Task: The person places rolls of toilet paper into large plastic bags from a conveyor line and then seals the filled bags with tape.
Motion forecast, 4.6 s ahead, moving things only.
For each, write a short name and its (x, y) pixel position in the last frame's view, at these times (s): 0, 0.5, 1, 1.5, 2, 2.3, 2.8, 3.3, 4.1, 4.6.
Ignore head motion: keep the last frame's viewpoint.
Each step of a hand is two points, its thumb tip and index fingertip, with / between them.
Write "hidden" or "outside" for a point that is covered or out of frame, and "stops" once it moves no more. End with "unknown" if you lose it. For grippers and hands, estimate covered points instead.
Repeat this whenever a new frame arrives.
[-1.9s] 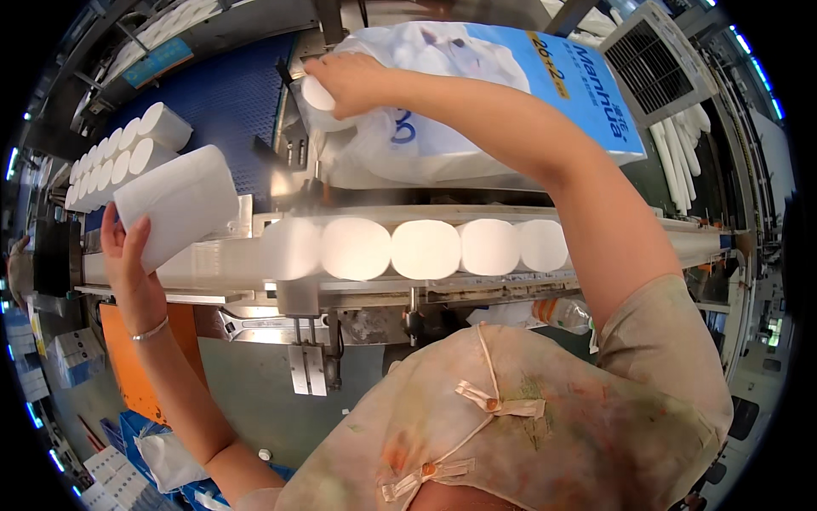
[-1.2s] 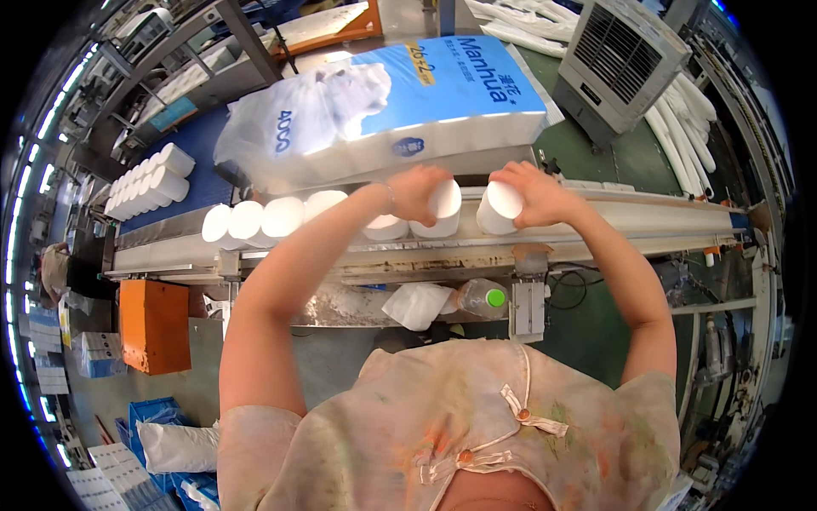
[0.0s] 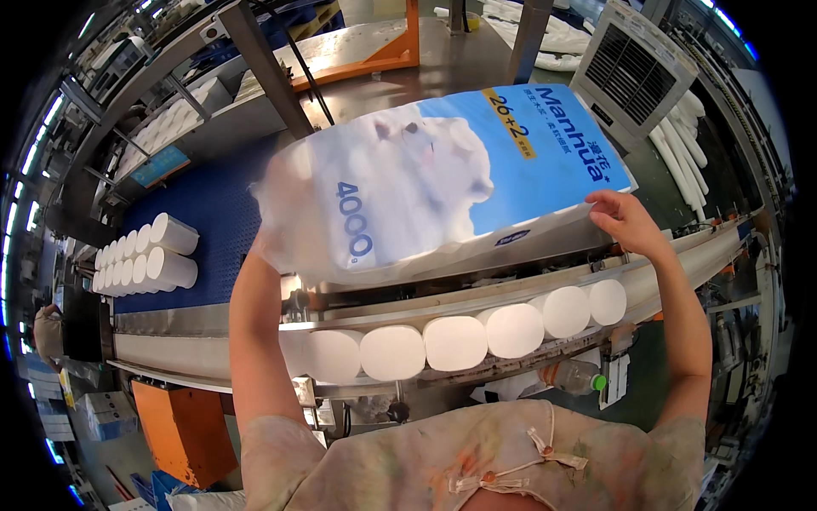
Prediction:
blue and white Manhua plastic bag: (440, 179) (520, 186) (520, 186) (520, 186) (407, 185) (426, 175) (470, 170) (461, 166) (419, 176) (428, 171)
white toilet paper roll: hidden (544, 281) (630, 290) (170, 277) stops
left hand: (291, 208)/(282, 202) (463, 322)/(452, 254) (482, 315)/(463, 285) (309, 235)/(273, 240) (239, 214)/(231, 221) (237, 217)/(228, 226) (260, 221)/(235, 219) (406, 205)/(394, 193) (433, 201)/(415, 218) (408, 236)/(384, 223)
right hand: (596, 218)/(591, 205) (597, 327)/(594, 198) (637, 299)/(632, 264) (555, 194)/(547, 170) (328, 186)/(324, 166) (355, 180)/(330, 139) (569, 182)/(558, 125) (421, 178)/(406, 150) (403, 141)/(402, 137) (443, 80)/(439, 71)

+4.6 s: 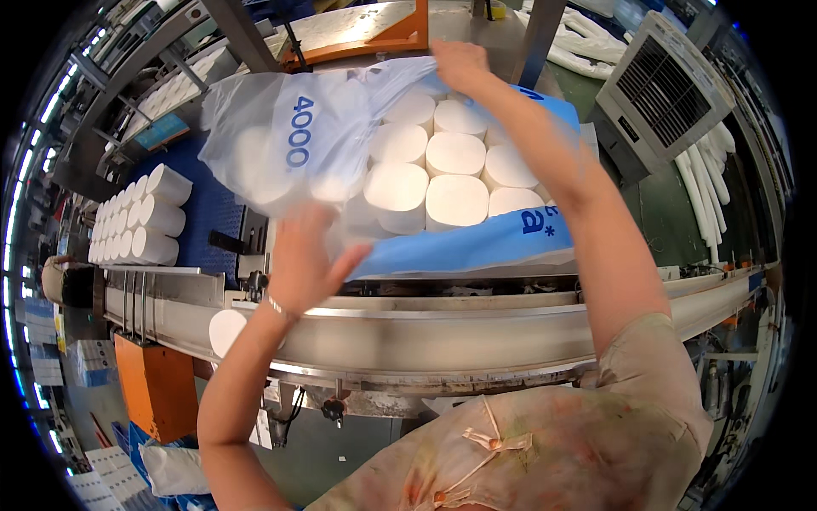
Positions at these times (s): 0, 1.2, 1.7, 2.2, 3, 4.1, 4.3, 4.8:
blue and white Manhua plastic bag: (396, 166) (385, 179) (329, 166) (329, 166) (329, 166) (329, 166) (394, 174) (404, 176)
white toilet paper roll: (457, 202) (457, 202) (457, 202) (457, 202) (457, 202) (457, 202) (457, 202) (448, 217)
left hand: (356, 238)/(331, 222) (291, 201)/(294, 209) (159, 261)/(136, 250) (167, 236)/(153, 223) (139, 237)/(135, 229) (212, 176)/(200, 153) (354, 206)/(360, 179) (394, 230)/(402, 174)
right hand: (436, 65)/(434, 55) (398, 67)/(397, 64) (218, 95)/(209, 87) (159, 203)/(156, 192) (173, 164)/(171, 155) (440, 141)/(434, 136) (507, 225)/(500, 227) (438, 235)/(451, 189)

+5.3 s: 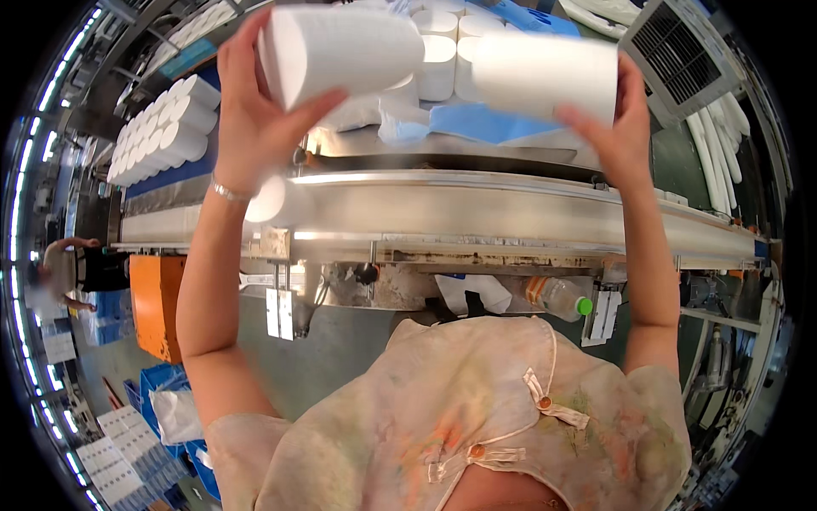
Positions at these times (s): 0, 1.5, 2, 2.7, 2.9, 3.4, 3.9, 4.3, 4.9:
white toilet paper roll: (342, 54) (315, 193) stops
white toilet paper roll: (543, 77) (373, 196) stops
white toilet paper roll: hidden (392, 60) (439, 187) (435, 195) stops
white toilet paper roll: hidden (537, 98) (499, 102) (498, 204) stops
white toilet paper roll: hidden hidden hidden hidden (320, 88) (348, 86) (374, 78) (572, 209) (525, 211)
white toilet paper roll: hidden hidden hidden (482, 64) (482, 64) (487, 78) (620, 163) (616, 204) (583, 216)
left hand: (349, 102)/(295, 24) (387, 92)/(385, 28) (418, 215)/(405, 129) (393, 173)/(394, 118) (250, 96)/(242, 91) (354, 102)/(331, 73) (361, 104)/(300, 71) (566, 230)/(560, 165) (337, 79)/(315, 53)
right hand: (557, 116)/(592, 64) (506, 104)/(526, 75) (481, 112)/(493, 69) (484, 187)/(497, 142) (494, 79)/(501, 39) (484, 92)/(492, 53) (628, 174)/(643, 140) (617, 227)/(632, 178) (568, 153)/(563, 110)

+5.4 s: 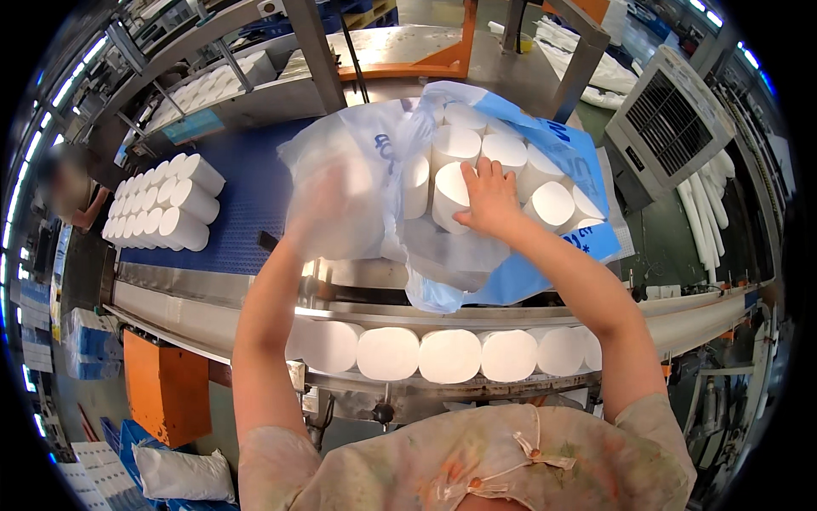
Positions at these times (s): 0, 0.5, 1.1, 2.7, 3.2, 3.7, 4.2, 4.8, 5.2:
white toilet paper roll: (351, 192) (236, 176) (619, 327) (626, 335) (626, 335) (626, 335) hidden hidden hidden
white toilet paper roll: (456, 195) (590, 204) (660, 335) (654, 339) (654, 339) (654, 339) hidden hidden hidden
white toilet paper roll: hidden hidden hidden (142, 196) (469, 270) (409, 256) (409, 256) (409, 256) hidden
white toilet paper roll: hidden hidden hidden (667, 234) (704, 316) (579, 369) (311, 327) (261, 390) hidden
left hand: (353, 195)/(342, 170) (225, 180)/(207, 190) (619, 344)/(623, 295) (148, 212)/(146, 182) (544, 357)/(552, 298) (443, 383)/(439, 337) outside (266, 502)/(260, 496) outside
right hand: (463, 217)/(465, 167) (589, 230)/(604, 172) (658, 345)/(665, 306) (668, 261)/(693, 222) (702, 345)/(725, 303) (576, 373)/(606, 279) (317, 331)/(307, 280) (245, 454)/(232, 438) outside/(201, 507)

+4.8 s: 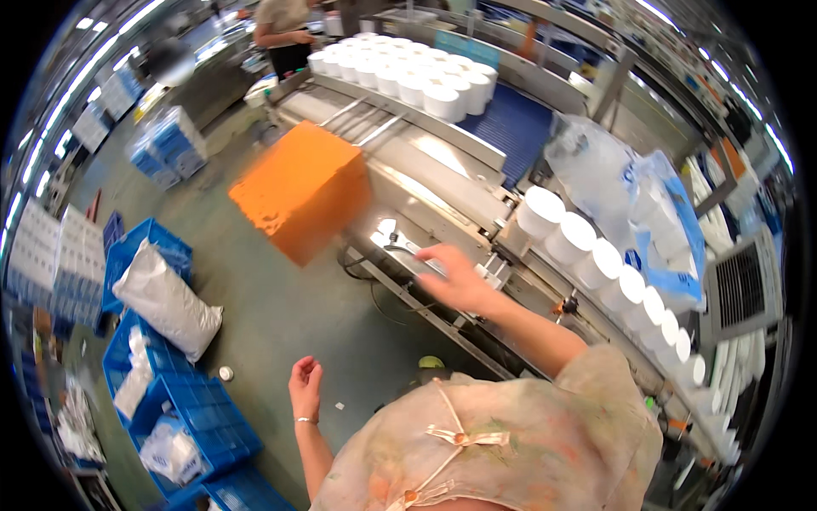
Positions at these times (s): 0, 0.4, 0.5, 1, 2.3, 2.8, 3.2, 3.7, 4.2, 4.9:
left hand: (316, 369)/(310, 361) (271, 408)/(266, 406) (248, 418)/(244, 419) (173, 313)/(178, 315) (154, 223)/(155, 235) (143, 185)/(148, 190) (140, 148)/(140, 160) (145, 152)/(145, 157) (143, 161)/(146, 163) (148, 150)/(150, 145)
right hand: (420, 278)/(416, 257) (247, 331)/(243, 325) (203, 347)/(203, 346) (60, 255)/(66, 289) (178, 167)/(186, 174) (177, 141)/(182, 141) (173, 114)/(175, 115) (145, 136)/(149, 132) (146, 134)/(147, 136) (144, 131)/(144, 130)

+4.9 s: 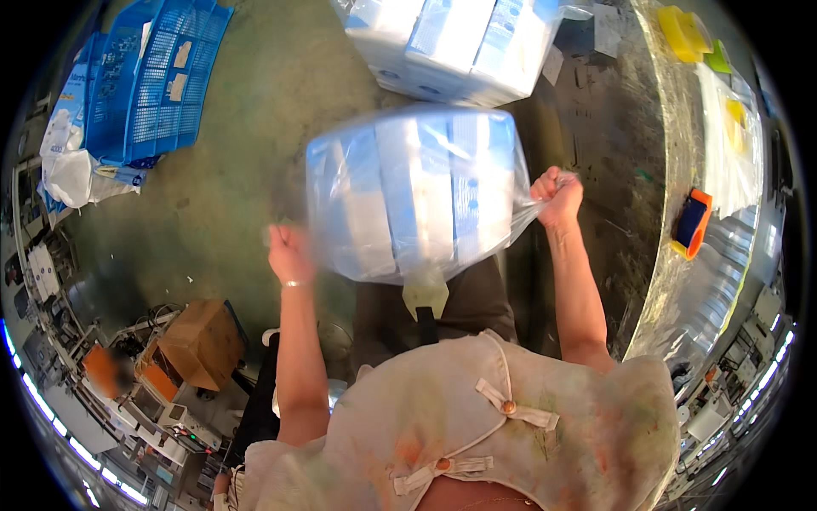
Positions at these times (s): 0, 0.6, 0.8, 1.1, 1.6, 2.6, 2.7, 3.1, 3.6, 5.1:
clear bag of toilet paper packs: (415, 194) (407, 210) (406, 212) (406, 217) (408, 213) (409, 206) (419, 205) (408, 211) stops
orange and blue tape dispenser: (692, 222) (692, 222) (692, 222) (692, 222) (692, 222) (700, 214) (701, 210) (455, 283) (399, 224) (494, 316)
left hand: (272, 226)/(284, 241) (272, 301)/(284, 295) (292, 300)/(265, 289) (377, 250)/(371, 214) (336, 289)/(331, 265) (370, 225)/(362, 217) (392, 217)/(382, 203) (416, 235)/(438, 249) (357, 139)/(361, 148) (436, 288)/(442, 277)
right hand: (557, 172)/(557, 181) (564, 145)/(553, 139) (580, 167)/(574, 163) (515, 169)/(503, 136) (515, 183)/(516, 174) (682, 209)/(683, 222) (681, 212)/(675, 216) (463, 313)/(464, 300) (407, 243)/(408, 248) (484, 314)/(498, 322)

